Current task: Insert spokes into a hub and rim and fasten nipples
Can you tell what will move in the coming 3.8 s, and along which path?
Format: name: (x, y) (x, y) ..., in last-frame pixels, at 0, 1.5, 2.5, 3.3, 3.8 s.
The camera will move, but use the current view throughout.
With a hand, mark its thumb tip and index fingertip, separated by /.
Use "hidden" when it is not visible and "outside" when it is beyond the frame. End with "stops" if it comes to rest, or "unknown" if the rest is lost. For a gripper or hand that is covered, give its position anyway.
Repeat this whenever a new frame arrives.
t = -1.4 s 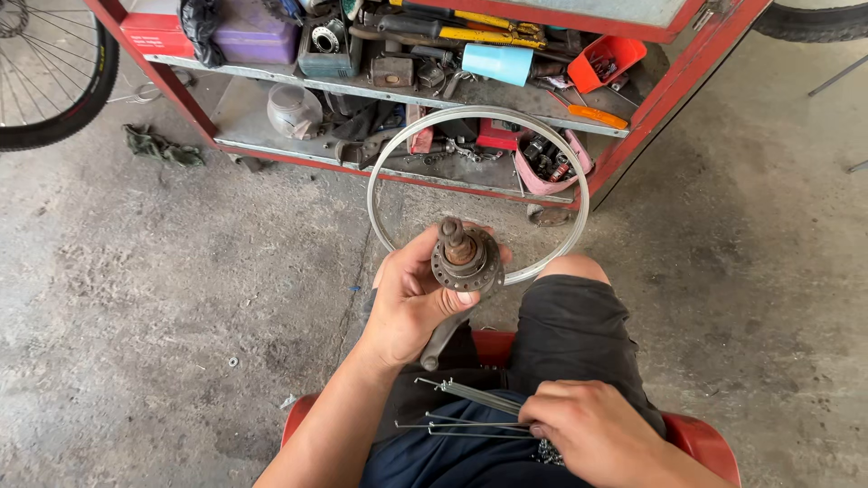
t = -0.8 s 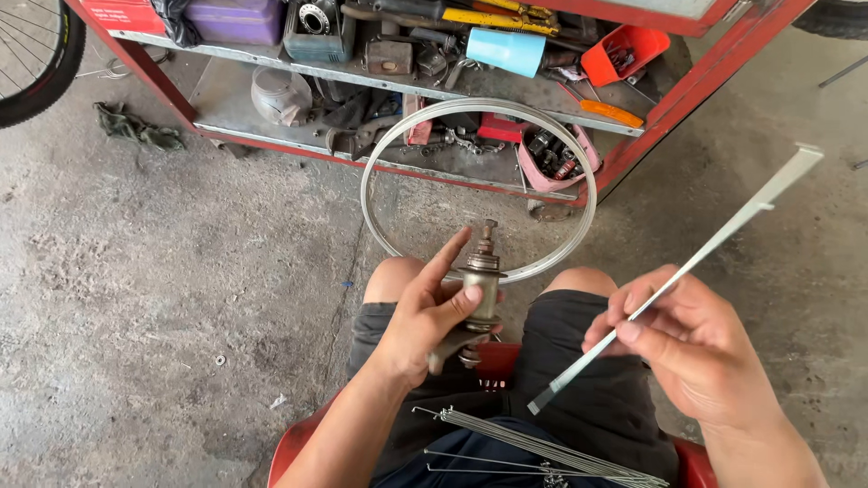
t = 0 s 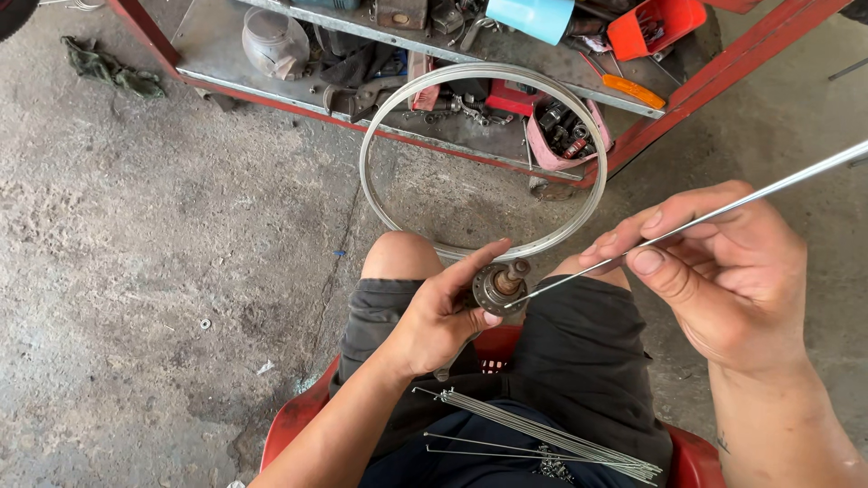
rusty metal wheel hub: (499, 289) (510, 305) (520, 318) (626, 273) (753, 292)
pair of spokes: (692, 224) (703, 264) (680, 217) (617, 313) (684, 410)
left hand: (505, 316)/(506, 246) (514, 328)/(524, 260) (519, 344)/(535, 273) (625, 311)/(657, 196) (745, 343)/(823, 243)
right hand: (638, 258)/(660, 230) (646, 291)/(674, 262) (589, 297)/(581, 290) (695, 251)/(680, 195) (736, 337)/(750, 176)

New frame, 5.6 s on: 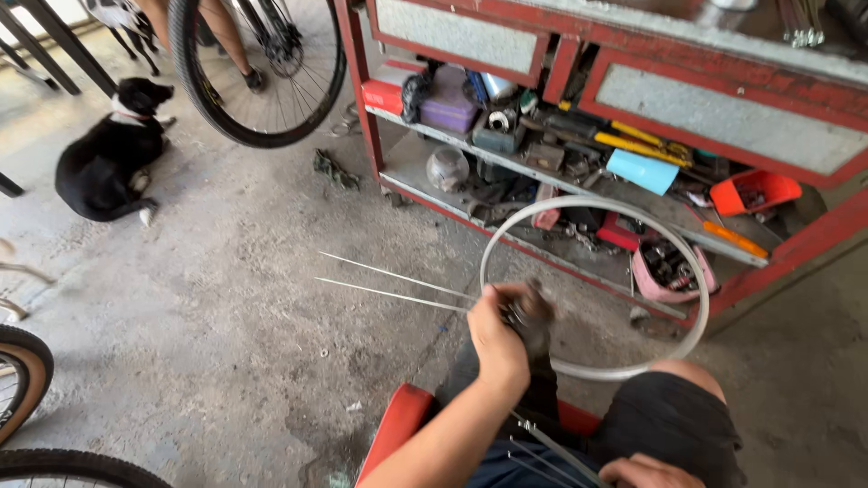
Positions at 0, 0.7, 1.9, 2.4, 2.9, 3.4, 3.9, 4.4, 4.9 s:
rusty metal wheel hub: (529, 317) (522, 312) (573, 327) (579, 337) (581, 340) (578, 340) (584, 350) (589, 364) (578, 354)
pair of spokes: (407, 289) (397, 273) (416, 289) (421, 288) (428, 281) (431, 280) (451, 267) (473, 261) (469, 270)
bunch of four spokes: hidden hidden (809, 342) (773, 324) (778, 334) (773, 339) (751, 306) (738, 304) (755, 378)
left hand: (493, 292)/(534, 297) (482, 279)/(521, 287) (539, 293)/(578, 299) (549, 302)/(585, 311) (551, 305)/(587, 317) (547, 304)/(581, 317) (558, 307)/(592, 329) (571, 317)/(601, 344) (558, 311)/(591, 338)

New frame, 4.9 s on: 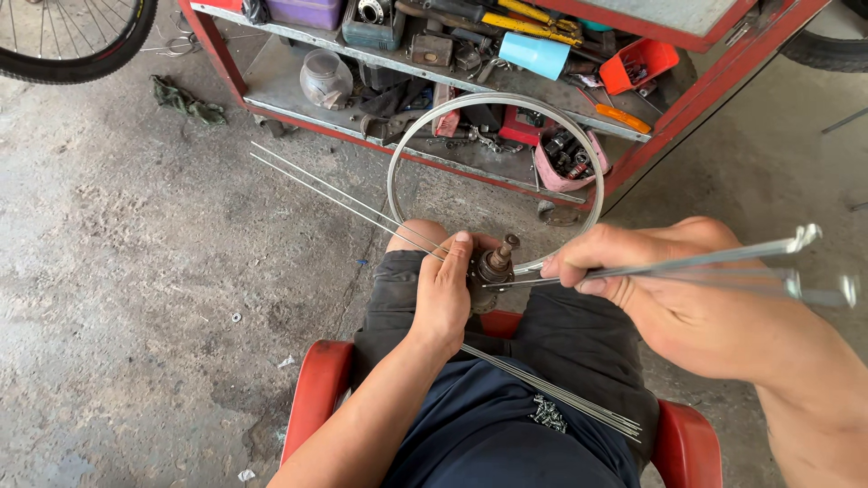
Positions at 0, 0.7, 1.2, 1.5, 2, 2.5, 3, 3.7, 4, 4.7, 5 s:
rusty metal wheel hub: (491, 271) (491, 270) (492, 277) (494, 285) (498, 295) (516, 290) (572, 195) (620, 196) (607, 197) (565, 212) (528, 281)
pair of spokes: (355, 203) (354, 205) (361, 204) (373, 192) (400, 191) (402, 190) (405, 93) (480, 34) (501, 61) hidden hidden
bunch of four spokes: (665, 271) (642, 183) (630, 198) (603, 210) (614, 189) (597, 171) (587, 160) hidden hidden hidden hidden
left hand: (464, 230)/(502, 251) (462, 231)/(499, 252) (465, 233)/(502, 255) (474, 236)/(506, 260) (486, 243)/(513, 268) (501, 239)/(530, 262) (550, 138)/(589, 156) (628, 95)/(665, 52) (584, 97)/(656, 116) (481, 188)/(589, 215) (521, 225)/(577, 246)
right hand: (596, 277)/(562, 277) (567, 236)/(559, 236) (552, 251)/(540, 253) (543, 257)/(536, 256) (555, 246)/(550, 248) (559, 231)/(550, 228) (640, 182)/(621, 141) (617, 233)/(608, 172) (600, 226)/(607, 176) (550, 239)/(570, 195) (593, 295)/(616, 255)

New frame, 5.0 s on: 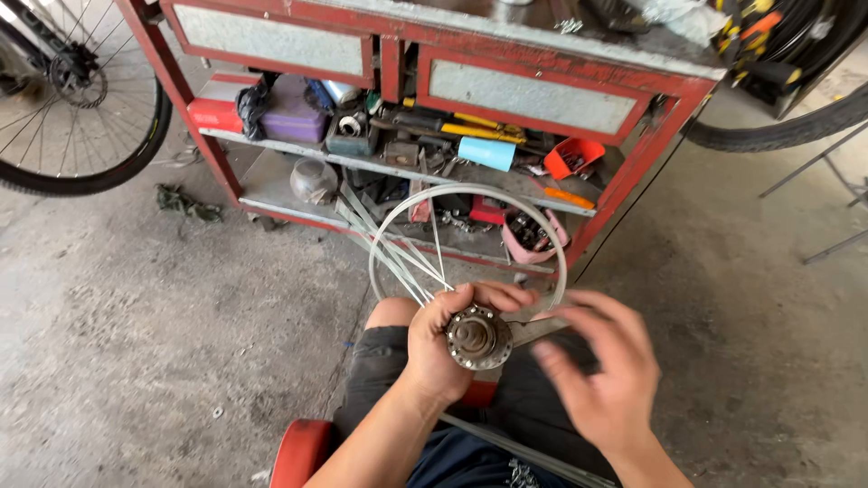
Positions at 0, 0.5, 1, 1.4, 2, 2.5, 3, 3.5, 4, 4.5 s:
rusty metal wheel hub: (477, 338) (522, 369) (532, 393) (543, 384) (487, 355) (468, 355) (433, 346) (453, 379) (453, 348) (472, 357)
large bundle of spokes: (522, 451) (522, 451) (522, 451) (522, 451) (509, 443) (505, 421) (568, 326) (482, 440) (491, 437) (491, 437)
bunch of three spokes: hidden hidden hidden hidden hidden hidden hidden hidden (512, 441) (631, 334)
left hand: (468, 290)/(514, 305) (524, 315)/(570, 308) (544, 343)/(564, 305) (553, 340)/(564, 341) (490, 313)/(505, 331) (465, 312)/(478, 329) (424, 304)/(444, 317) (454, 329)/(468, 345) (455, 307)/(467, 325) (473, 317)/(484, 326)
right hand: (537, 347)/(552, 312) (549, 313)/(533, 298) (510, 342)/(505, 335) (517, 330)/(505, 347) (536, 455)/(536, 456) (523, 436)/(526, 432) (561, 355)/(548, 361) (521, 447)/(512, 445) (549, 436)/(532, 437) (553, 361)/(567, 342)

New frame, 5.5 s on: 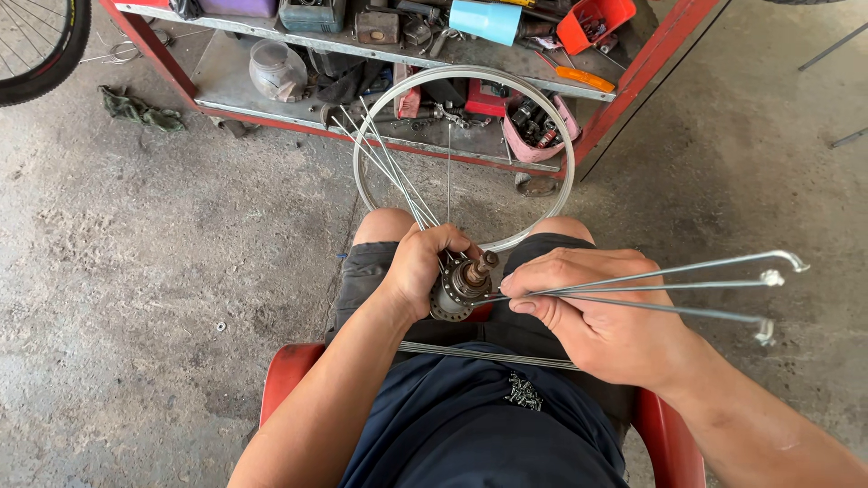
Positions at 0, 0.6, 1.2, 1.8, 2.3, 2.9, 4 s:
rusty metal wheel hub: (462, 285) (461, 293) (469, 293) (471, 292) (492, 200) (486, 156) (493, 176)
bunch of three spokes: (631, 290) (581, 265) (591, 206) (599, 193) (578, 116) (524, 133) (603, 155)
left hand: (462, 244)/(471, 253) (469, 250)/(478, 259) (480, 256)/(492, 265) (489, 256)/(498, 261) (499, 161)/(509, 164) (490, 105)/(493, 112) (475, 142)/(503, 140)
right hand: (515, 296)/(512, 292) (499, 292)/(500, 294) (513, 276)/(512, 271) (518, 264)/(518, 259) (538, 186)/(538, 150) (548, 134)/(536, 113) (549, 152)/(549, 171)

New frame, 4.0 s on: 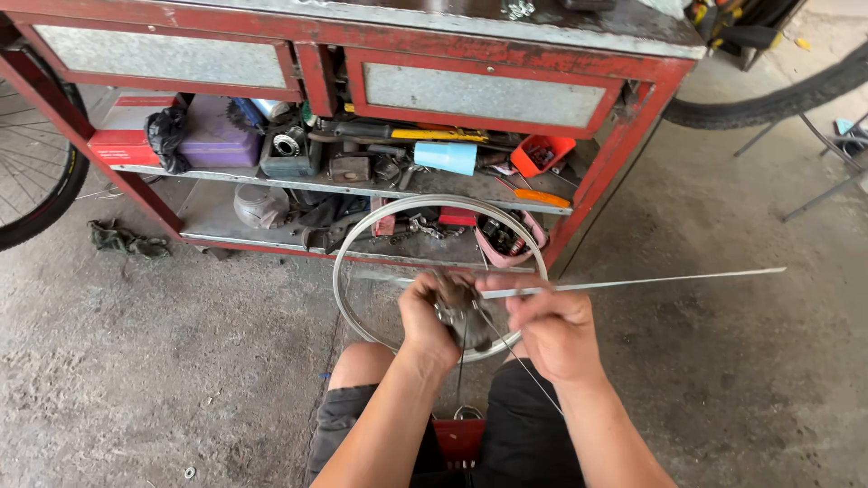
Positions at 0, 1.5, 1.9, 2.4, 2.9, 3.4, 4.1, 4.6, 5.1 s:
rusty metal wheel hub: (461, 312) (460, 306) (469, 304) (456, 301) (435, 309) (428, 331) (434, 326) stops
silver wheel rim: (441, 278) (436, 265) (463, 298) (442, 289) (413, 273) (433, 281) (434, 285) stops
left hand: (440, 281)/(467, 277) (403, 235)/(394, 203) (381, 326)/(377, 298) (399, 315)/(384, 306) (378, 274)/(352, 302) (389, 277)/(360, 295) (392, 279)/(363, 298) stops
right hand: (505, 303)/(507, 323) (480, 281)/(474, 280) (491, 285)/(485, 281) (475, 288)/(474, 288) (454, 312)/(438, 305) (450, 318)/(444, 321) (455, 318)/(444, 314) (456, 321)/(447, 323) (458, 318)/(441, 304)

